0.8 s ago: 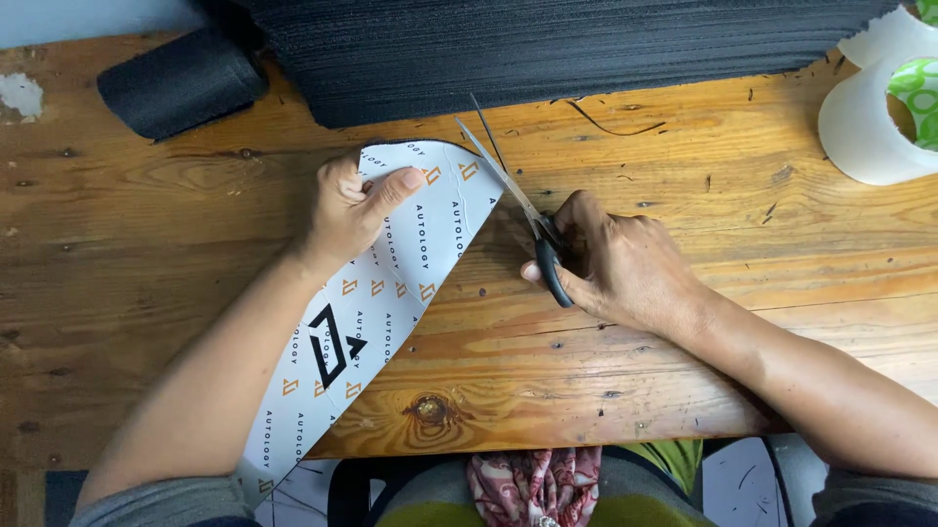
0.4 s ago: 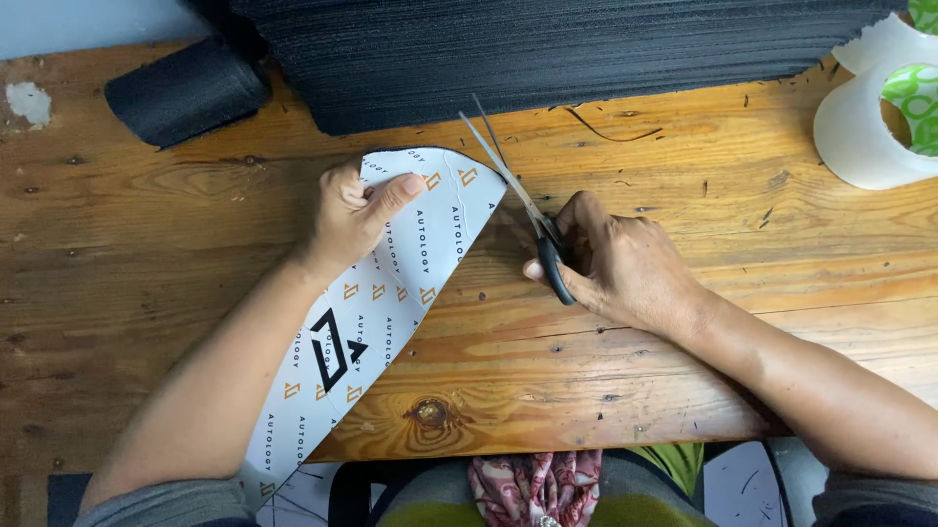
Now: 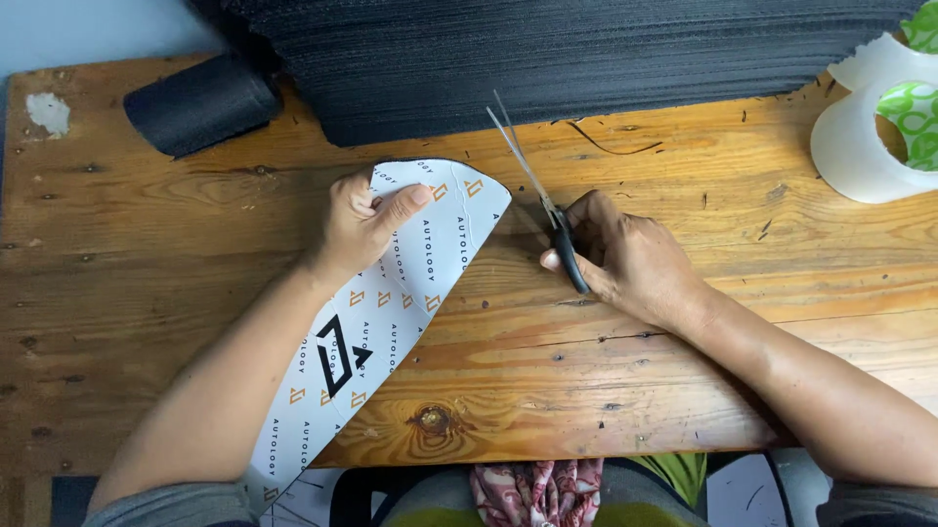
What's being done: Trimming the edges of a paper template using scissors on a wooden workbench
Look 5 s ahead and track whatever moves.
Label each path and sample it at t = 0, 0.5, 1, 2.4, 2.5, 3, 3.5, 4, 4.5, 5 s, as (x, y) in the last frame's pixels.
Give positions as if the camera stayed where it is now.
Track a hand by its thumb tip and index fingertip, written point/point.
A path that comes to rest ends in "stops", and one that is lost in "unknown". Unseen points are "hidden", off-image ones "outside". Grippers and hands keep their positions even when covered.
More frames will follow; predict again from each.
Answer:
black-handled scissors: (550, 208) (566, 179) (561, 202) (556, 141) (566, 164) (538, 219) (531, 225) stops
left hand: (434, 179)/(419, 203) (435, 177)/(418, 207) (438, 179)/(415, 208) (433, 186)/(412, 204) (428, 181)/(410, 205) (415, 168)/(398, 198) (414, 169)/(395, 201) stops
right hand: (554, 260)/(573, 232) (589, 221)/(609, 192) (559, 249)/(567, 235) (528, 197)/(549, 174) (550, 212)/(565, 193) (547, 272)/(580, 236) (538, 278)/(571, 242) stops

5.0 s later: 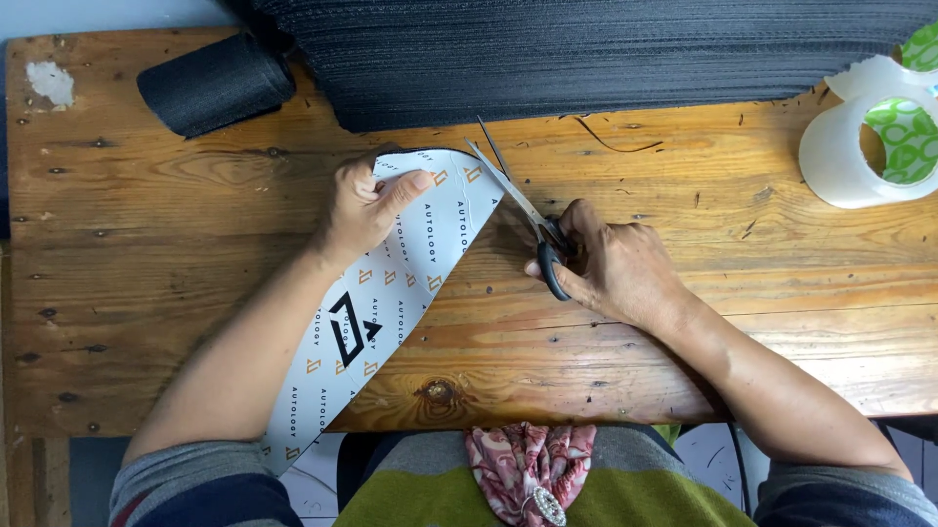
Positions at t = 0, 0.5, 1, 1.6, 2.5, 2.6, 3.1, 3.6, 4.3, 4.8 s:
black-handled scissors: (535, 218) (534, 217) (534, 217) (533, 216) (539, 215) (538, 215) (541, 212) (539, 213) (561, 196) (622, 154)
left hand: (432, 168)/(406, 200) (426, 164)/(410, 193) (432, 163)/(409, 195) (433, 168)/(407, 200) (435, 171)/(411, 202) (440, 174)/(417, 201) (439, 171)/(410, 202) (443, 175)/(416, 200) (446, 176)/(417, 203) (440, 184)/(445, 179)
right hand: (542, 267)/(570, 237) (545, 263)/(568, 237) (547, 264)/(568, 233) (544, 261)/(567, 232) (560, 258)/(579, 226) (558, 256)/(580, 224) (557, 259)/(582, 223) (560, 256)/(580, 225) (570, 233)/(585, 209) (649, 190)/(682, 150)

